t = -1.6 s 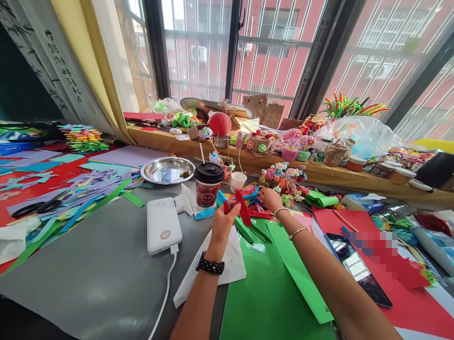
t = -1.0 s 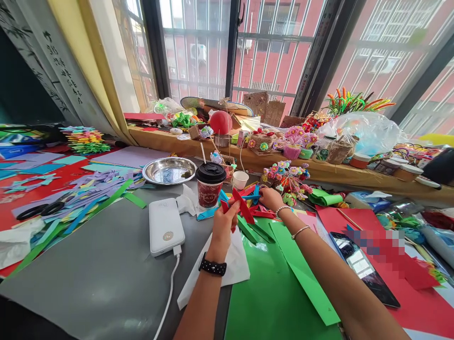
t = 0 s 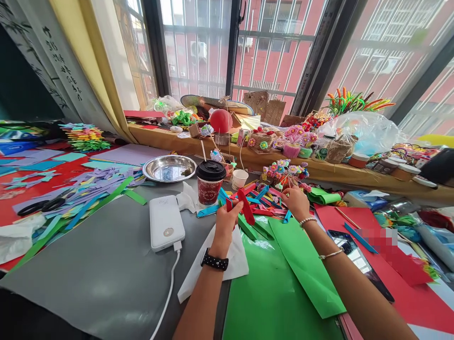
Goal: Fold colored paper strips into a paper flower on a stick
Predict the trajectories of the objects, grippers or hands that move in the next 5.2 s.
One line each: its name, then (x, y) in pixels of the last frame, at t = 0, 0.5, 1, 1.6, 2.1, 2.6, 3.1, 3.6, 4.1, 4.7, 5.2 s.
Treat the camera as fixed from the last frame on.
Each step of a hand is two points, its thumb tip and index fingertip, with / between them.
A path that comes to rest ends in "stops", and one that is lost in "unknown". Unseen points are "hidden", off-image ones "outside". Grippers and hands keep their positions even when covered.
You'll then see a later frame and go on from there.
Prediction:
bunch of folded colored paper strips: (242, 205) (246, 206) (249, 206) (251, 210) (252, 209) (251, 209) (256, 205) (259, 216) (234, 198) (244, 205) (248, 205)
folded blue paper strip: hidden hidden hidden hidden hidden hidden (224, 198) (221, 198) (232, 199) (253, 201) (259, 202)
left hand: (244, 202)/(242, 206) (247, 207)/(247, 210) (249, 205)/(249, 211) (253, 206)/(253, 208) (258, 208)/(257, 204) (253, 205)/(255, 205) (256, 209)/(256, 210) (259, 215)/(261, 209) (236, 201)/(236, 202) (248, 204)/(248, 207) (252, 206)/(251, 207)
right hand: (282, 193)/(282, 196) (252, 209)/(255, 219) (254, 209)/(252, 212) (257, 208)/(253, 211) (257, 209)/(254, 209) (258, 207)/(254, 207) (264, 192)/(259, 200) (226, 201)/(226, 202) unknown

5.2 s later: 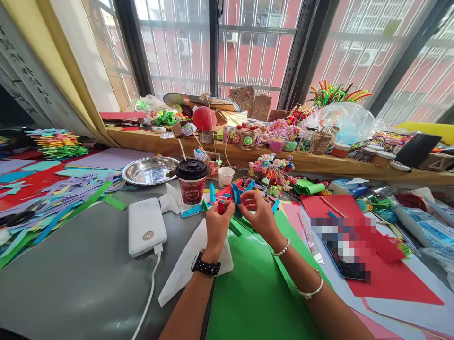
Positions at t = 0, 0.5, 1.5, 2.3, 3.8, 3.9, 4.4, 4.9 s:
bunch of folded colored paper strips: (231, 202) (234, 204) (241, 213) (244, 206) (232, 205) (231, 204) (237, 204) (238, 204)
folded blue paper strip: (236, 198) (238, 199) (247, 209) (252, 199) hidden hidden hidden hidden
folded green paper strip: hidden hidden hidden hidden (249, 225) (248, 224) (245, 202) (246, 203)
left hand: (234, 203)/(234, 204) (238, 204)/(237, 206) (244, 217)/(240, 219) (247, 213)/(246, 212) (244, 205)/(239, 207) (241, 203)/(236, 207) (243, 204)/(232, 214) (245, 204)/(233, 214)
right hand: (240, 206)/(241, 200) (242, 205)/(238, 202) (248, 214)/(247, 215) (251, 203)/(252, 206) (246, 212)/(249, 216) (245, 222)/(248, 223) (249, 204)/(252, 209) (248, 205)/(254, 210)

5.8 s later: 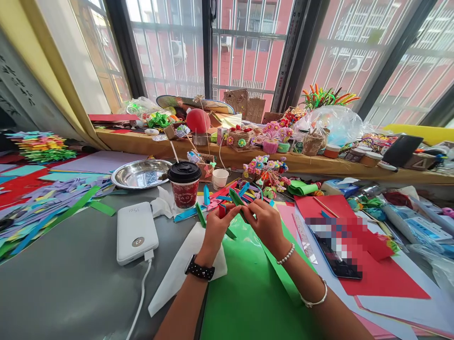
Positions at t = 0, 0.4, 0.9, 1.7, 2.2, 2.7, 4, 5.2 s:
folded green paper strip: (236, 199) (234, 202) (233, 211) hidden hidden hidden hidden hidden
left hand: (240, 207)/(237, 209) (235, 206)/(234, 210) (231, 204)/(231, 212) (227, 200)/(221, 215) (235, 202)/(229, 215) (228, 201)/(231, 204) (230, 204)/(227, 205) (232, 205)/(234, 202)
right hand: (244, 207)/(248, 218) (242, 211)/(242, 215) (237, 215)/(237, 223) (236, 215)/(230, 214) (237, 216)/(233, 216) (244, 205)/(240, 214) (236, 214)/(236, 218) (238, 213)/(237, 216)

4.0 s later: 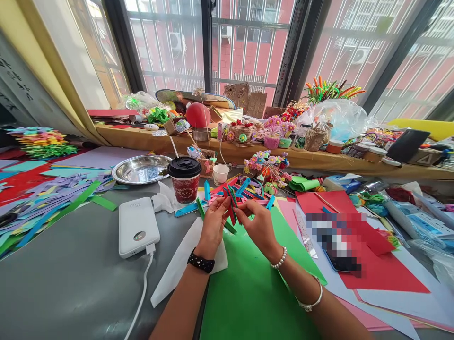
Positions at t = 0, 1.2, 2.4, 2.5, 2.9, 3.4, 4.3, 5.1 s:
bunch of folded colored paper strips: (230, 203) (233, 203) (240, 202) (238, 205) (239, 205) (236, 201) (235, 204) (240, 207)
left hand: (230, 199)/(227, 200) (233, 200)/(234, 198) (246, 214)/(245, 205) (246, 215)/(245, 207) (245, 213)/(246, 207) (236, 201)/(237, 196) (242, 205)/(243, 200) (244, 209)/(244, 207)
right hand: (236, 210)/(236, 213) (238, 209)/(237, 211) (247, 205)/(247, 208) (244, 210)/(243, 212) (244, 206)/(242, 209) (245, 205)/(243, 206) (243, 210)/(243, 213) (246, 203)/(245, 204)

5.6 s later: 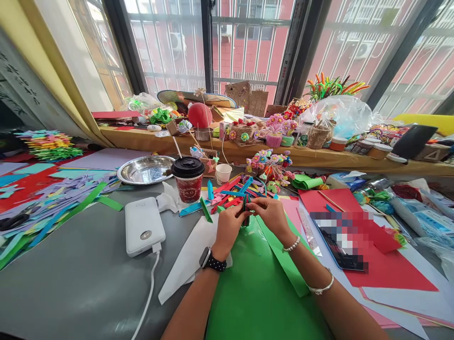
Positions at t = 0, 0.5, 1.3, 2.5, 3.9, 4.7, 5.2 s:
bunch of folded colored paper strips: (245, 210) (249, 212) (250, 222) (250, 215) (255, 213) (250, 222) (245, 224)
left hand: (250, 212)/(252, 208) (253, 214)/(256, 212) (255, 215)/(256, 220) (255, 209)/(257, 217) (258, 214)/(259, 224) (264, 223)/(255, 231) (259, 224)/(253, 229)
right hand: (248, 204)/(247, 207) (249, 205)/(250, 208) (249, 204)/(255, 213) (251, 200)/(260, 208) (256, 208)/(256, 213) (247, 210)/(251, 218) (245, 211)/(247, 222)

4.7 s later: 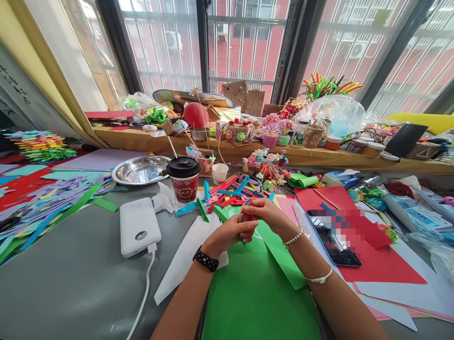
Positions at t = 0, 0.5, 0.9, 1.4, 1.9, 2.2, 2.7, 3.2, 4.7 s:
bunch of folded colored paper strips: (245, 221) (240, 223) (240, 219) (240, 214) (208, 198) (206, 194) (205, 194) (211, 199) (184, 197)
folded red paper strip: hidden hidden hidden hidden hidden (230, 201) (221, 198) (231, 190) (187, 193)
left hand: (259, 222)/(250, 229) (254, 223)/(249, 228) (257, 222)/(247, 227) (255, 217)/(246, 226) (220, 192)/(214, 210) (215, 189)/(210, 211) (215, 190)/(211, 207) (228, 197)/(228, 198) (187, 191)/(196, 199)
right hand: (242, 209)/(247, 217) (240, 210)/(242, 221) (240, 214)/(240, 219) (240, 212)/(239, 217) (252, 203)/(250, 205) (253, 205)/(252, 204) (228, 201)/(226, 201) (235, 191)/(232, 189) (235, 195)/(232, 195)

